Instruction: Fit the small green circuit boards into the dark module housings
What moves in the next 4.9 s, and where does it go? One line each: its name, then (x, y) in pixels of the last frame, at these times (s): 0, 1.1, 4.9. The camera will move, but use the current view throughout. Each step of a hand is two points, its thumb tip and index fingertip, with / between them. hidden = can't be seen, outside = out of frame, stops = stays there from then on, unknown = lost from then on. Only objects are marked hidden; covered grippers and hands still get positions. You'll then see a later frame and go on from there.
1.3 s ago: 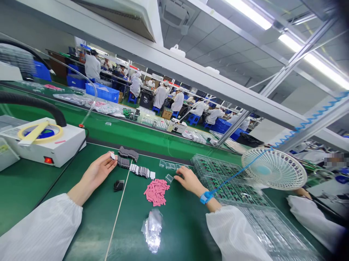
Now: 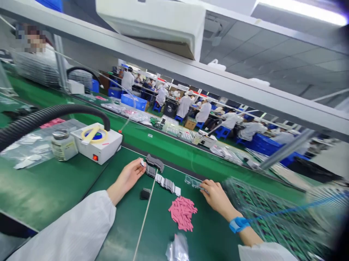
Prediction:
clear plastic frame: (201, 188) hidden (207, 195)
white-backed display module: (142, 162) (136, 157) hidden
left hand: (140, 161)/(141, 159) (134, 151)/(133, 155) unknown
right hand: (201, 188)/(197, 188) (154, 136)/(154, 135) (282, 237)/(278, 228)

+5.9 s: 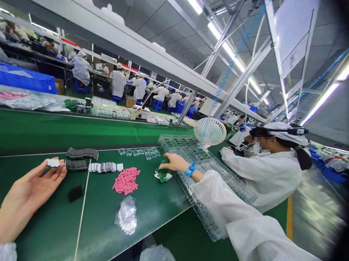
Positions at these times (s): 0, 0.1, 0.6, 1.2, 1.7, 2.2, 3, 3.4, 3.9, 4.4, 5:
white-backed display module: (53, 162) (53, 164) (46, 166) (97, 210) (132, 204) (126, 204) (123, 213) (131, 217) (132, 220) (143, 224) (137, 214)
small green circuit board: hidden hidden (162, 173) (149, 195) (148, 205) (131, 208) (128, 217) (135, 219) (138, 221) (141, 226) (134, 215)
left hand: (50, 166)/(53, 160) (52, 166)/(54, 161) (52, 164)/(54, 161) (88, 213)/(88, 197) (112, 214)/(110, 202) (112, 218)/(109, 206) (120, 230)/(112, 214) (126, 229)/(120, 218) (129, 235)/(125, 229) (135, 240)/(140, 233) (129, 229)/(137, 220)
right hand: (163, 164)/(164, 159) (167, 165)/(168, 162) (165, 184)/(160, 181) (151, 197)/(149, 193) (141, 217)/(139, 230) (126, 225)/(126, 244) (131, 227)/(132, 247) (133, 238)/(129, 235) (135, 240)/(134, 240) (144, 238)/(142, 235) (142, 227)/(139, 223)

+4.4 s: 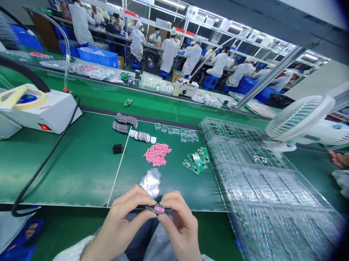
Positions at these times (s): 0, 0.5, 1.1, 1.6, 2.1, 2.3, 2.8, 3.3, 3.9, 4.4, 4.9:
white-backed display module: (159, 209) (154, 195) (135, 98) (135, 97) (145, 95) stops
small green circuit board: (156, 210) (150, 195) (134, 98) (135, 97) (144, 95) stops
dark glass display panel: hidden hidden hidden hidden hidden hidden (115, 144) (151, 177) (153, 184) stops
left hand: (153, 209)/(158, 206) (149, 197)/(158, 194) (131, 104)/(132, 104) (130, 102)/(132, 102) (128, 131)/(124, 134) (121, 146)/(120, 144) (119, 141)/(115, 142) (150, 181)/(154, 176) (151, 188)/(156, 177) stops
right hand: (161, 213)/(159, 210) (162, 201)/(159, 197) (166, 168)/(164, 165) (167, 169)/(163, 168) (166, 168)/(162, 170) (166, 168)/(162, 170) (166, 167)/(163, 170) (157, 179)/(155, 187) (158, 189)/(153, 194) stops

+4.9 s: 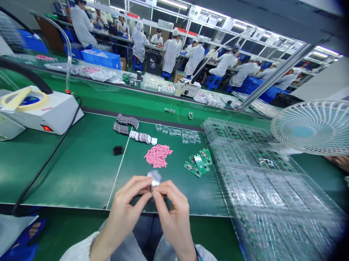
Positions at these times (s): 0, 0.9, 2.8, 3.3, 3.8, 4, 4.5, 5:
dark glass display panel: (151, 188) (150, 190) hidden (154, 193) (138, 185) (147, 188) (155, 201) (157, 204)

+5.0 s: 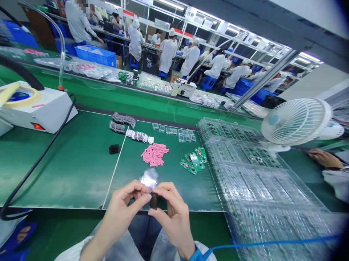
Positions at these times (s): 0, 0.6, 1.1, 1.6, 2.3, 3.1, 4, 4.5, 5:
dark glass display panel: (154, 201) (152, 207) (153, 197) (166, 185) (165, 184) (164, 185) (156, 182) (146, 182) (139, 182)
clear plastic frame: (155, 126) (155, 126) (155, 126) (155, 126) (155, 126) (157, 126) (145, 179) (145, 181) (140, 183)
left hand: (150, 194)/(149, 195) (149, 194)/(144, 202) unknown
right hand: (149, 209)/(151, 191) (145, 224)/(147, 200) (134, 199)/(144, 181) (159, 186)/(165, 179) (162, 187)/(164, 180) (162, 187)/(163, 180) (152, 188)/(156, 174) (144, 189)/(141, 174) (166, 166)/(164, 168)

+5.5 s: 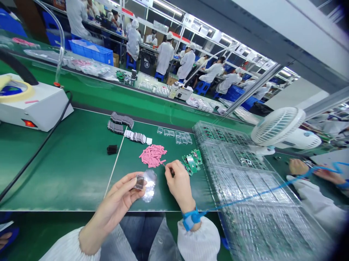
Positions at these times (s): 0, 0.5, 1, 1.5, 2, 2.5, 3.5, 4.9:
dark glass display panel: (140, 183) (143, 187) (141, 186) (138, 181) (134, 175) (129, 174) (131, 195) (147, 209)
clear plastic frame: (140, 183) (143, 188) (141, 187) (138, 182) (134, 175) (129, 175) (131, 195) (147, 209)
pink rubber strip: (164, 165) (147, 181) (143, 178) (140, 174) (135, 168) (129, 168) (131, 187) (147, 200)
white backing pad: (149, 141) (149, 141) (149, 141) (149, 141) (148, 141) (145, 145) (144, 185) (165, 204)
left hand: (139, 179)/(143, 173) (141, 183)/(146, 178) (140, 181)/(145, 177) (136, 176)/(142, 174) (130, 172)/(135, 167) (127, 173)/(132, 171) (130, 191)/(135, 187) (146, 205)/(152, 201)
right hand: (167, 167)/(165, 173) (151, 182)/(148, 188) (145, 177)/(145, 181) (140, 171)/(140, 177) (148, 145)/(145, 141) (144, 150)/(146, 149) (150, 185)/(147, 192) (163, 213)/(166, 192)

